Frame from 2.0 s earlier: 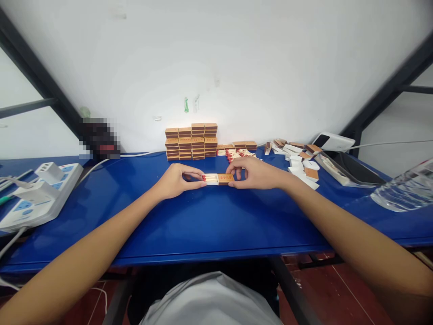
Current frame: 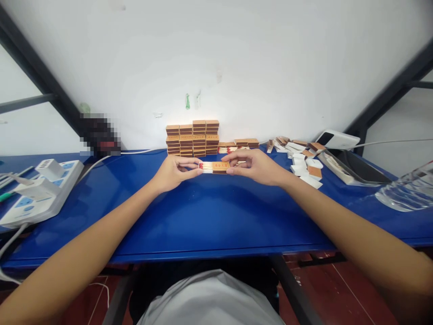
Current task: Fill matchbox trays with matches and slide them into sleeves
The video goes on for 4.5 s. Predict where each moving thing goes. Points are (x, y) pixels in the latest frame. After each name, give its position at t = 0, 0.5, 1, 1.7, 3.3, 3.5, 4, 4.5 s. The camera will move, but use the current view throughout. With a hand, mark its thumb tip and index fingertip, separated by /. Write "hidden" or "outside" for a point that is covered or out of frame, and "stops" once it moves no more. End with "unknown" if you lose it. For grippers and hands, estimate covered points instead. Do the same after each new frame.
orange matchbox sleeve: (221, 167) (215, 166) (212, 170) (170, 135) stops
white matchbox tray: hidden hidden hidden hidden (266, 157) (223, 180) (212, 192) (212, 191)
left hand: (205, 172)/(203, 165) (211, 178)/(206, 167) (212, 182)/(206, 174) (168, 140)/(164, 136) (200, 179)/(198, 179) (211, 189)/(208, 177) (209, 199)/(208, 190) (208, 198)/(205, 190)
right hand: (226, 174)/(222, 164) (220, 166)/(210, 155) (216, 170)/(211, 150) (224, 161)/(221, 151) (260, 167)/(271, 169) (228, 187)/(233, 189) (273, 174)/(277, 173) (266, 174)/(271, 173)

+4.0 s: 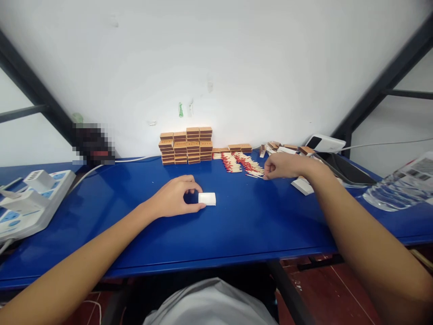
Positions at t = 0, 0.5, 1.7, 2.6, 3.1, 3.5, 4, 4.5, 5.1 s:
red-tipped match: hidden (253, 177) (244, 178) (210, 200) (209, 199) (209, 199) (209, 199) (210, 199) hidden
red-tipped match: hidden hidden hidden hidden hidden hidden (231, 172) (227, 176) (214, 191)
right hand: (267, 178)/(271, 178) (260, 178)/(265, 177) (242, 178)/(249, 181) (240, 170)/(238, 173) (240, 171)/(240, 174) (236, 171)/(237, 173) (234, 172)/(233, 173) (228, 175)/(231, 177) (216, 189)/(219, 191)

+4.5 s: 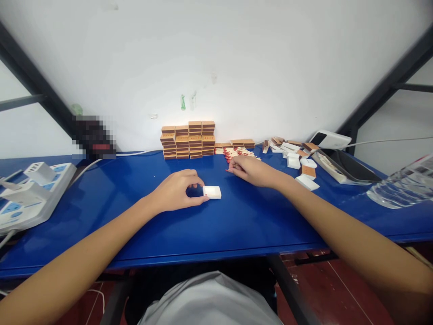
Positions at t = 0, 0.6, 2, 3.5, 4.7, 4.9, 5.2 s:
red-tipped match: (229, 171) (215, 186) hidden hidden hidden hidden hidden
right hand: (230, 170)/(233, 172) (217, 183)/(221, 186) (216, 187)/(217, 189) (238, 166)/(240, 168) (218, 186)/(219, 188) (233, 170)/(232, 172) (240, 166)/(237, 168)

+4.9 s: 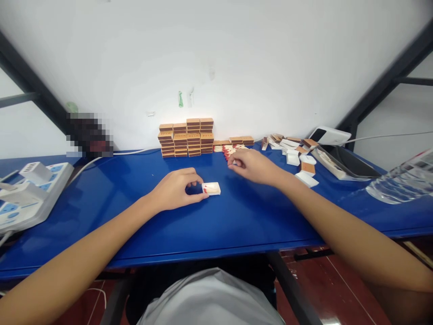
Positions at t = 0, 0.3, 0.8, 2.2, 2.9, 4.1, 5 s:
right hand: (232, 167)/(231, 169) (239, 164)/(236, 165) (236, 162)/(236, 165) (216, 183)/(218, 183) (240, 162)/(237, 165) (237, 164)/(236, 165) (239, 163)/(240, 165)

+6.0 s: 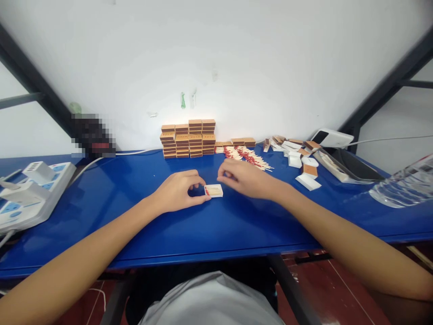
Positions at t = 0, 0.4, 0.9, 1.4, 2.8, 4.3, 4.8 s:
red-tipped match: hidden hidden hidden hidden hidden (239, 165) (216, 182)
right hand: (222, 177)/(224, 180) (241, 162)/(240, 163) (238, 162)/(238, 164) (237, 162)/(238, 164) (235, 165)/(233, 167) (240, 164)/(243, 166) (220, 179)/(221, 182)

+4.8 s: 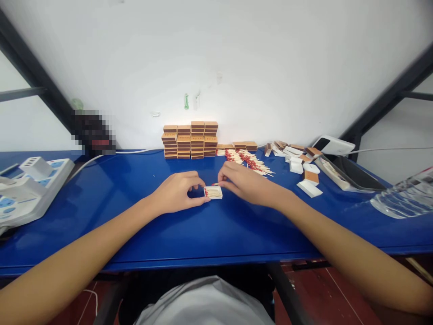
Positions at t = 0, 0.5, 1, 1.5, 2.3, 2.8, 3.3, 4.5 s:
red-tipped match: hidden hidden (236, 168) (234, 172) (210, 192) hidden hidden hidden
right hand: (220, 182)/(222, 185) (235, 168)/(234, 170) (239, 167)/(239, 170) (236, 169)/(236, 172) (210, 193)/(211, 192) (213, 189)/(216, 190) (249, 165)/(246, 167) (235, 166)/(237, 169)

